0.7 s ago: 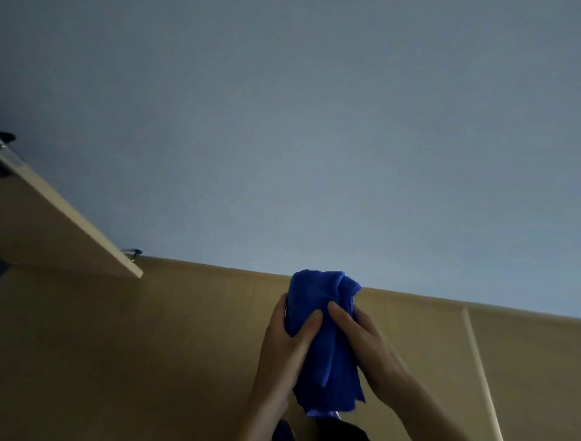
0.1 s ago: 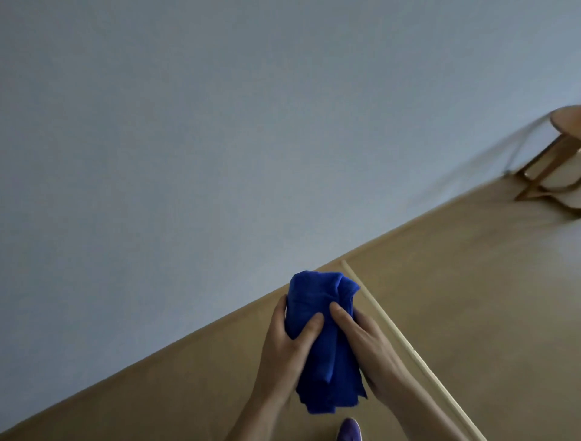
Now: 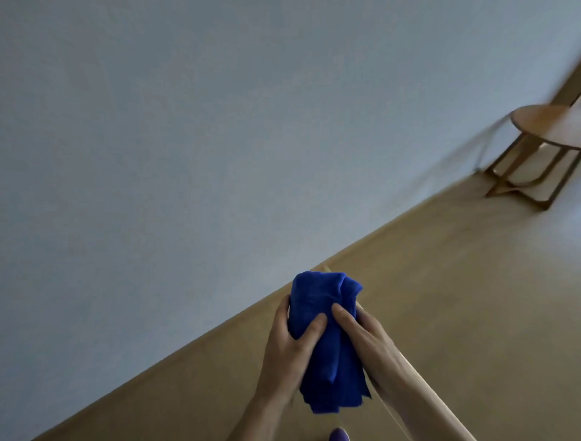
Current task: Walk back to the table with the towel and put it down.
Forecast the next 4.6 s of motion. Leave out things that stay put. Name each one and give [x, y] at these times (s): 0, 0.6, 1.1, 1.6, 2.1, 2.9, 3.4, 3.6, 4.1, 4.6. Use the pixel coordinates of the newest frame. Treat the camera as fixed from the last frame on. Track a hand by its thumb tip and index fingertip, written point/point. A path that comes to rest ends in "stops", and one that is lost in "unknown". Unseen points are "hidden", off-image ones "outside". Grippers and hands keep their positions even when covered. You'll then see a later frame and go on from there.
folded blue towel: [329, 339] [448, 282] [453, 216] [486, 194] [560, 167] outside outside outside outside outside
left hand: [324, 316]/[314, 298] [452, 260]/[434, 243] [462, 196]/[450, 191] [497, 175]/[476, 176] [575, 147]/[546, 150] outside outside outside outside outside
right hand: [335, 305]/[325, 311] [464, 258]/[448, 261] [471, 200]/[462, 206] [503, 182]/[494, 188] [580, 153]/[568, 159] outside outside outside outside outside

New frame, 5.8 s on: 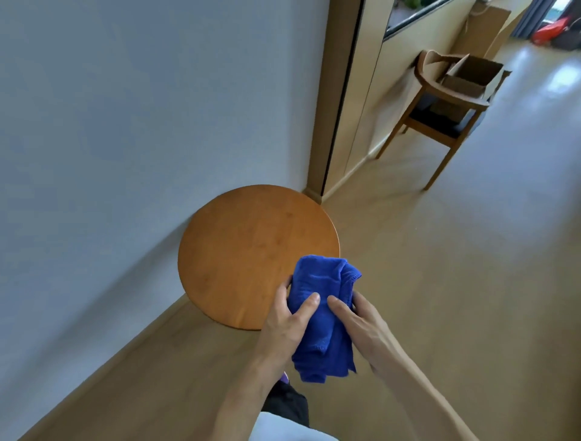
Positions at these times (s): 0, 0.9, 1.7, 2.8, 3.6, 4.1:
folded blue towel: [324, 316] [290, 221] [304, 229] [289, 268] [278, 254] [279, 252]
left hand: [317, 292]/[301, 273] [278, 209]/[256, 209] [290, 225]/[270, 230] [270, 267]/[270, 272] [265, 266]/[253, 258] [274, 258]/[258, 250]
right hand: [330, 295]/[325, 296] [285, 202]/[285, 208] [297, 219]/[301, 220] [291, 254]/[285, 257] [285, 240]/[274, 222] [280, 251]/[272, 240]

